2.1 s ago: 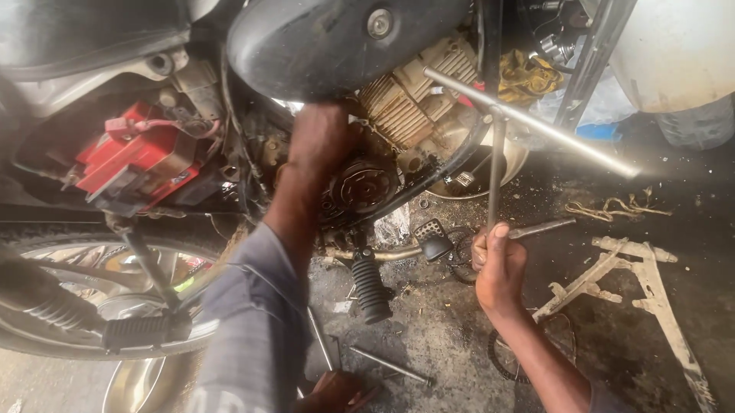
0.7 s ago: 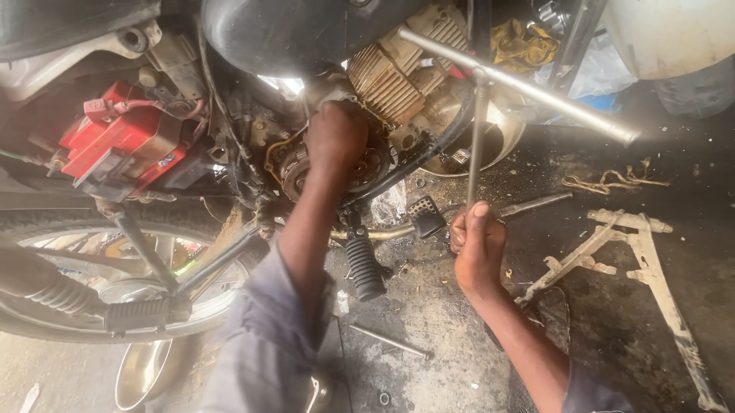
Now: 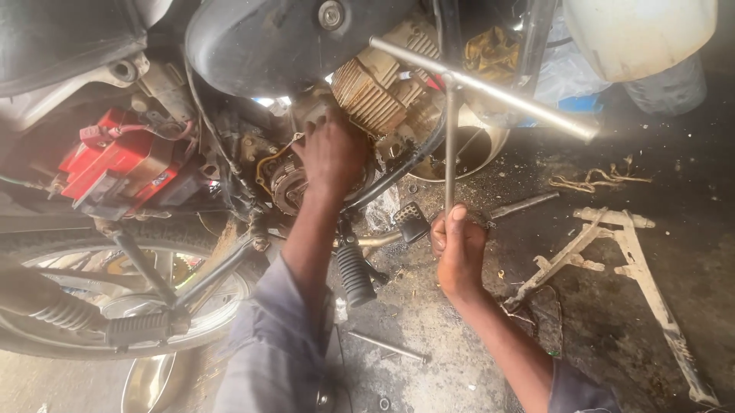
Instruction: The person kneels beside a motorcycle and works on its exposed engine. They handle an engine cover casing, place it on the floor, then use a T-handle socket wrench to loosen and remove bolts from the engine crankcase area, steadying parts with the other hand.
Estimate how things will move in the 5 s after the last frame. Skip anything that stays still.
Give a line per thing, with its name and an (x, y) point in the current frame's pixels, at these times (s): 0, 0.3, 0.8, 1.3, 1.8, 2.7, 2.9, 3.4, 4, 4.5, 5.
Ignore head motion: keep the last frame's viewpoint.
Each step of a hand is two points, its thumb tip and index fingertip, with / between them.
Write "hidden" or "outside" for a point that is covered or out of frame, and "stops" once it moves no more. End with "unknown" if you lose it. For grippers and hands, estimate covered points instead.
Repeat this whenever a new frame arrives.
metal T-handle socket wrench: (451, 117) (447, 121) (433, 124) (442, 118) (449, 115) (463, 107) (464, 107) (470, 107) (472, 107) (486, 104) (492, 101)
left hand: (349, 130)/(333, 112) (340, 133)/(350, 118) (375, 168)/(366, 161) (360, 130)/(352, 138) (361, 142)/(374, 146) (338, 101)/(332, 108) (342, 96)/(336, 103) (345, 96)/(346, 103) (352, 91)/(357, 97) (372, 95)/(381, 105) (367, 116)/(376, 125)
right hand: (464, 218)/(443, 243) (460, 218)/(440, 241) (453, 217)/(437, 242) (455, 218)/(438, 243) (459, 217)/(440, 241) (469, 217)/(447, 243) (469, 217)/(447, 243) (472, 216)/(449, 244) (472, 216)/(449, 244) (478, 212)/(453, 242) (481, 211)/(454, 240)

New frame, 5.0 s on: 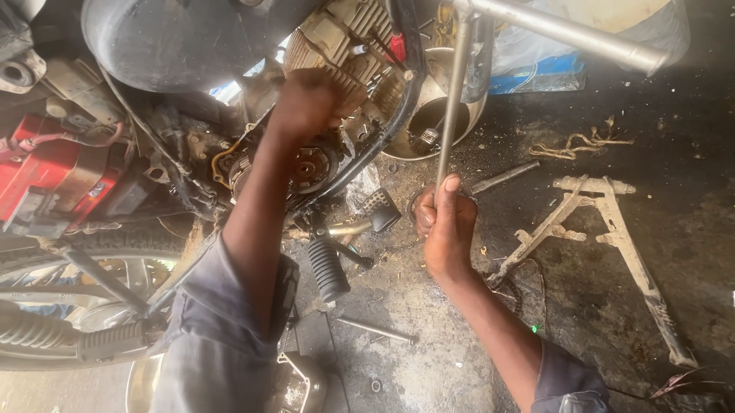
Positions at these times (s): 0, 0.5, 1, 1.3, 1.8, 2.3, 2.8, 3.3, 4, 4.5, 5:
metal T-handle socket wrench: (458, 64) (451, 64) (454, 63) (453, 62) (454, 58) (360, 87) (295, 161) (322, 153) (318, 146) (319, 148) (314, 159)
left hand: (327, 94)/(338, 103) (315, 122)/(309, 117) (321, 118)/(322, 123) (325, 120)/(316, 122) (319, 126)/(328, 125) (262, 198)/(253, 200) (342, 240)/(316, 241) (354, 233)/(335, 234) (349, 233)/(329, 242) (350, 232)/(334, 237) (353, 234)/(330, 242)
right hand: (457, 189)/(433, 221) (453, 190)/(430, 220) (454, 190)/(431, 221) (454, 190)/(431, 221) (457, 186)/(434, 216) (398, 204)/(396, 229) (356, 210)/(383, 217) (379, 156)/(399, 155) (375, 147)/(394, 145) (372, 149)/(383, 143) (370, 151)/(385, 147)

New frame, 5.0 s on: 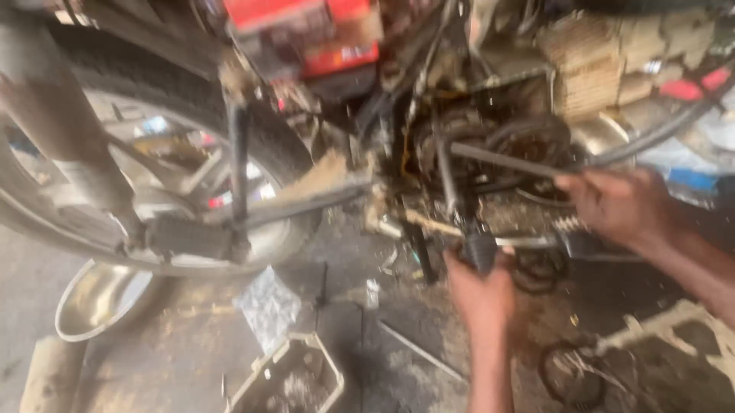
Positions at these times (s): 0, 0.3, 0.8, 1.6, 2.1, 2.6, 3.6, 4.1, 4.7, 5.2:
metal T-handle socket wrench: (485, 156) (511, 174) (521, 176) (466, 188) (494, 176) (472, 159) (520, 198) (440, 205) (419, 214) (441, 225)
left hand: (508, 253)/(452, 245) (509, 258)/(463, 243) (504, 257)/(466, 241) (508, 259)/(462, 242) (508, 262)/(466, 244) (504, 259)/(466, 240) (397, 125)/(382, 135) (383, 136)/(383, 136) (381, 134)/(380, 133) (375, 140)/(376, 137)
right hand: (572, 184)/(578, 188) (596, 185)/(615, 201) (600, 194)/(604, 197) (557, 206)/(572, 202) (594, 194)/(615, 202) (564, 183)/(570, 188) (479, 314)/(436, 328) (409, 271)/(390, 288) (398, 272)/(384, 291) (403, 277)/(391, 284)

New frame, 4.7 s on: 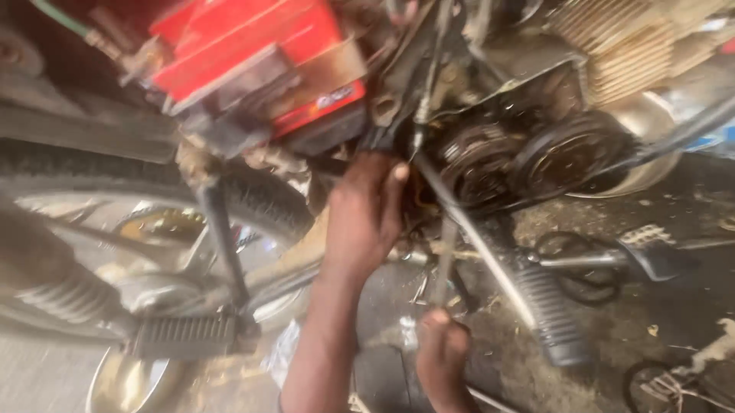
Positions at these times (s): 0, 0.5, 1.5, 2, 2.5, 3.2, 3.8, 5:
metal T-handle socket wrench: (449, 235) (477, 243) (497, 237) (496, 254) (474, 266) (459, 262) (444, 236) (455, 242)
right hand: (438, 310)/(425, 332) (443, 312)/(430, 322) (451, 296)/(433, 319) (436, 300)/(425, 325) (449, 314)/(434, 332) (446, 314)/(437, 338) (441, 305)/(430, 322) (441, 307)/(433, 330)

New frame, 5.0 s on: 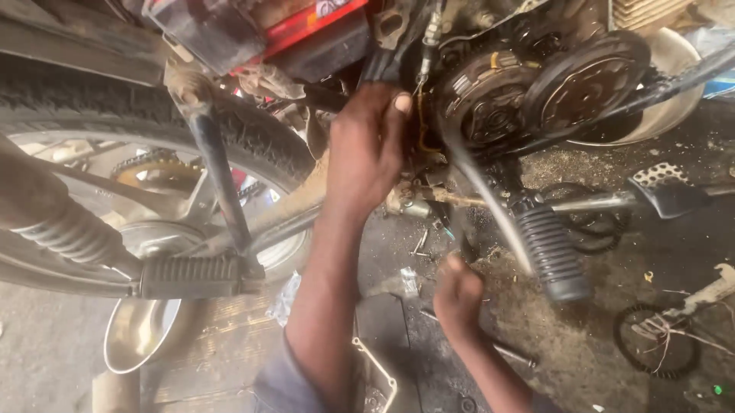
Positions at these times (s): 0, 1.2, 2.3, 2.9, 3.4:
metal T-handle socket wrench: (465, 201) (485, 202) (451, 190) (469, 235) (457, 232)
right hand: (450, 266)/(442, 289) (458, 268)/(449, 290) (457, 272)/(448, 286) (461, 286)/(454, 309) (461, 288)/(456, 312)

